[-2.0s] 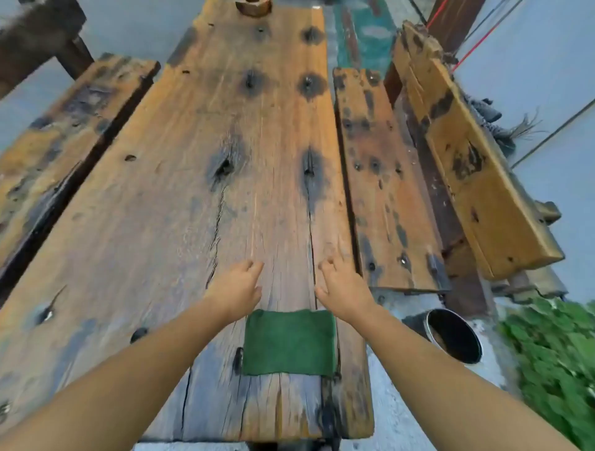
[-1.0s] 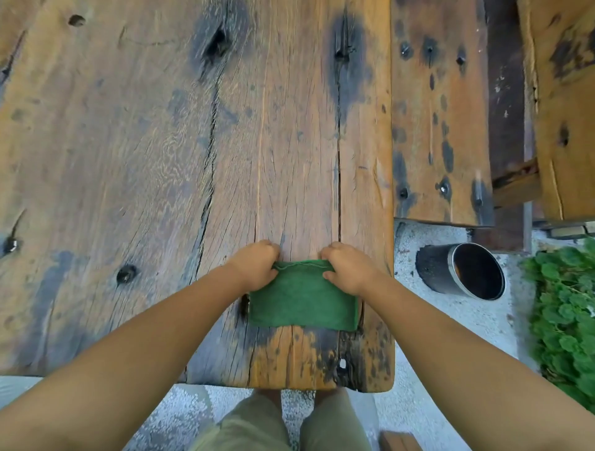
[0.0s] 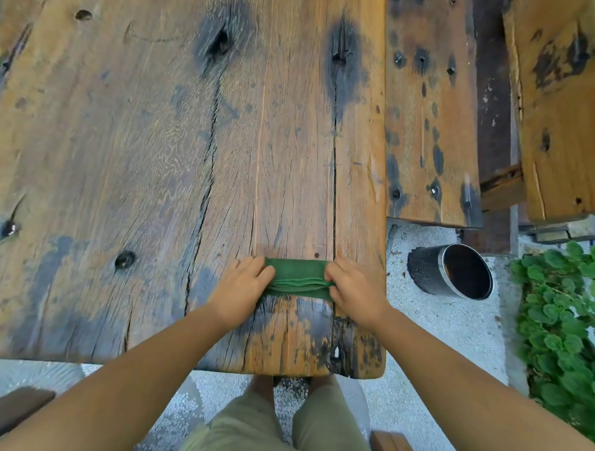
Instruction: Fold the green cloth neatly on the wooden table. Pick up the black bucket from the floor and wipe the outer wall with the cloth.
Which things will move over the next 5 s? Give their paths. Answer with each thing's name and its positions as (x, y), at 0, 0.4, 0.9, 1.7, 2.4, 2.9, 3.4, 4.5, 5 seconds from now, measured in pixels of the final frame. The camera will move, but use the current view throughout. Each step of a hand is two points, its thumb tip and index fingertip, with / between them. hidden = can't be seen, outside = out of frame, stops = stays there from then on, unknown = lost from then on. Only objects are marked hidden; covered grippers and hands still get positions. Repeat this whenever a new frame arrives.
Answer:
green cloth: (298, 277) (299, 281) (299, 282) (298, 279) (262, 280) (264, 280) (285, 283) outside outside
left hand: (241, 298)/(259, 283) (235, 317)/(258, 291) (264, 301)/(266, 287) (309, 320)/(307, 280) (261, 275)/(257, 275) (258, 272)/(244, 271) (279, 279)/(277, 258) outside outside
right hand: (340, 286)/(333, 281) (338, 306)/(331, 296) (338, 285)/(332, 291) (341, 281)/(345, 280) (287, 277)/(277, 269) (291, 273)/(281, 270) (316, 301)/(306, 295) outside outside/(588, 344)

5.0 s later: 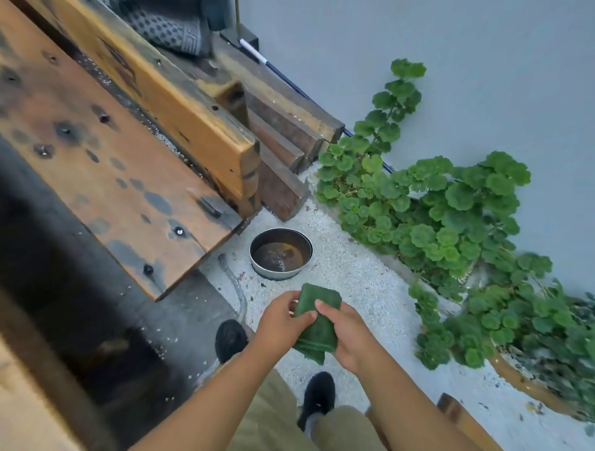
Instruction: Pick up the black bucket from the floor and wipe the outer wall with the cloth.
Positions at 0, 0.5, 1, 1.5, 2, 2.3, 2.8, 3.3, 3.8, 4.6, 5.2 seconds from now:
green cloth: (316, 323) (294, 291) (297, 280) (303, 281) (305, 282) (309, 276) (301, 272) (302, 273) (312, 277) (286, 276) (300, 279)
black bucket with silver rim: (281, 254) (281, 254) (281, 254) (279, 250) (280, 258) (286, 273) (295, 275) (287, 273) (284, 273) (291, 277) (280, 278)
left hand: (314, 310)/(311, 298) (294, 285)/(293, 278) (297, 277)/(296, 273) (284, 276)/(280, 267) (292, 250)/(286, 253) (297, 249)/(290, 255) (302, 253)/(295, 262) (292, 262)/(288, 260) (281, 275)/(281, 271) (283, 255)/(292, 270) (278, 265)/(278, 271)
right hand: (316, 303)/(309, 298) (292, 283)/(291, 277) (294, 274)/(292, 270) (302, 273)/(303, 269) (306, 274)/(305, 269) (309, 269)/(310, 264) (297, 266)/(303, 261) (300, 266)/(307, 264) (310, 271)/(318, 270) (283, 269)/(291, 265) (298, 273)/(307, 269)

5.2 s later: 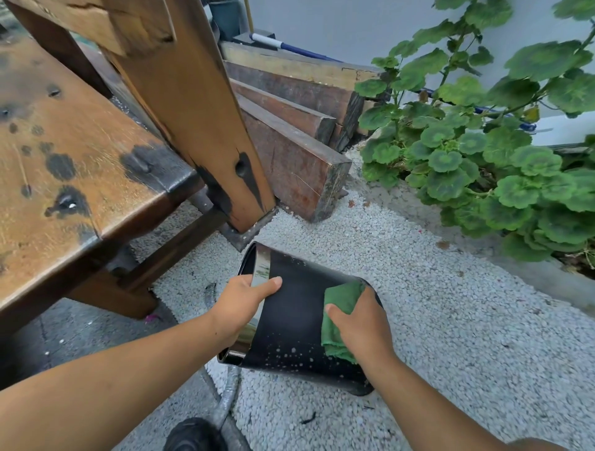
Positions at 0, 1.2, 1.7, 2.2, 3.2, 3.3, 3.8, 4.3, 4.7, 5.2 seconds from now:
green cloth: (338, 319) (389, 300) (311, 296) (342, 292) (389, 314) (388, 310) (380, 283) (322, 269) (347, 279) (377, 291)
black bucket with silver rim: (297, 319) (302, 320) (320, 327) (320, 321) (303, 310) (302, 310) (300, 314) (321, 316) (318, 310) (309, 307)
left hand: (280, 279)/(281, 297) (268, 243)/(271, 259) (292, 249)/(312, 290) (318, 267)/(313, 283) (275, 248)/(274, 255) (270, 243)/(267, 251) (270, 233)/(268, 238) (309, 223)/(318, 263) (314, 240)/(293, 260) (296, 229)/(279, 251)
right hand: (331, 301)/(353, 295) (380, 274)/(382, 275) (301, 269)/(314, 265) (333, 267)/(350, 269) (383, 287)/(381, 294) (381, 283)/(379, 290) (379, 255)/(387, 258) (308, 250)/(333, 250) (338, 256)/(360, 262) (372, 272)/(394, 274)

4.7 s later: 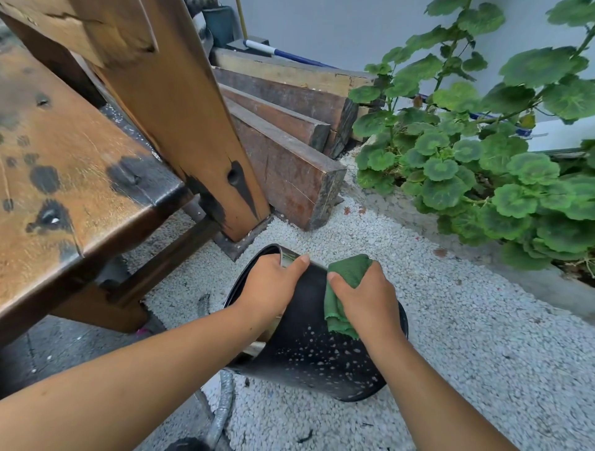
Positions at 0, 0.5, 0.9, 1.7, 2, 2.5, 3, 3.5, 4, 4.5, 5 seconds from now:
green cloth: (342, 293) (373, 304) (388, 313) (376, 311) (323, 301) (304, 302) (344, 313) (362, 320) (373, 343) (377, 332) (336, 312)
black bucket with silver rim: (311, 327) (302, 324) (297, 324) (289, 353) (287, 356) (300, 355) (288, 351) (287, 355) (284, 349) (289, 355) (299, 360)
left hand: (307, 253)/(285, 275) (288, 242)/(271, 265) (277, 275)/(274, 293) (257, 268)/(253, 280) (262, 259)/(267, 269) (301, 260)/(297, 288) (280, 275)/(283, 287) (264, 277)/(256, 295) (273, 312)/(266, 307) (251, 284)/(266, 294) (281, 267)/(287, 282)
right hand: (333, 270)/(356, 274) (368, 284)/(390, 286) (387, 281)/(395, 288) (372, 280)/(370, 287) (314, 271)/(325, 272) (292, 279)/(318, 278) (336, 291)/(359, 291) (356, 294)/(374, 302) (371, 310)/(369, 328) (372, 297)/(373, 316) (323, 283)/(333, 293)

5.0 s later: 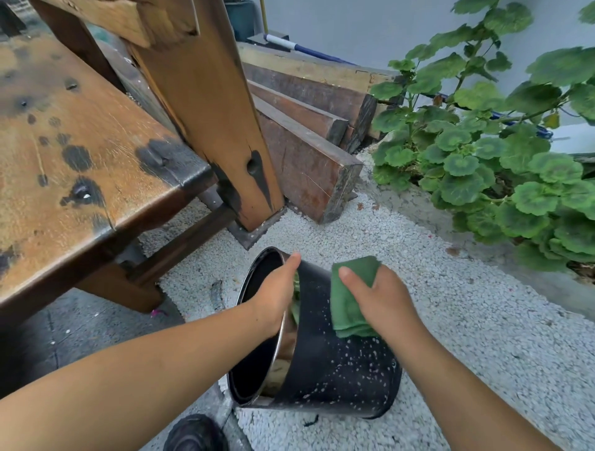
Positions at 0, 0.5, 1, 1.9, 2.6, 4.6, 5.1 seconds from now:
green cloth: (351, 298) (318, 293) (350, 304) (387, 324) (380, 326) (385, 335) (399, 330)
black bucket with silver rim: (312, 342) (317, 342) (305, 335) (297, 335) (305, 350) (299, 351) (294, 347)
left hand: (299, 252)/(303, 269) (304, 248)/(328, 278) (298, 265)/(301, 274) (274, 309)/(276, 292) (281, 285)/(289, 287) (280, 329)/(280, 347) (257, 328)/(267, 331)
right hand: (341, 268)/(349, 279) (306, 271)/(333, 277) (341, 285)/(366, 288) (379, 291)/(379, 305) (366, 291)/(370, 305) (375, 308)/(398, 313) (383, 293)/(376, 307)

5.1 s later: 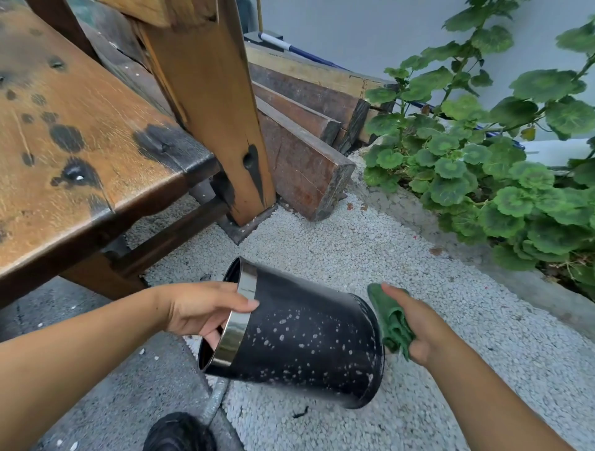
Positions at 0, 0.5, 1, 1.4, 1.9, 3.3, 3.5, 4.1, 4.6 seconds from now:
green cloth: (390, 320) (374, 285) (291, 266) (324, 276) (363, 298) (365, 267) (329, 262) (339, 265) (361, 280)
black bucket with silver rim: (294, 333) (293, 305) (312, 303) (303, 305) (307, 308) (308, 307) (314, 309) (318, 305) (307, 299)
left hand: (260, 313)/(266, 318) (262, 237)/(259, 244) (284, 228)/(311, 261) (298, 265)/(294, 263) (294, 261)/(289, 258) (300, 222)/(292, 241) (299, 210)/(293, 228) (322, 242)/(305, 258) (301, 234)/(282, 246)
right hand: (377, 284)/(369, 299) (369, 249)/(373, 261) (284, 241)/(309, 245) (319, 256)/(342, 258) (358, 278)/(380, 282) (368, 231)/(378, 240) (330, 229)/(344, 238) (334, 243)/(357, 247) (356, 259)/(376, 264)

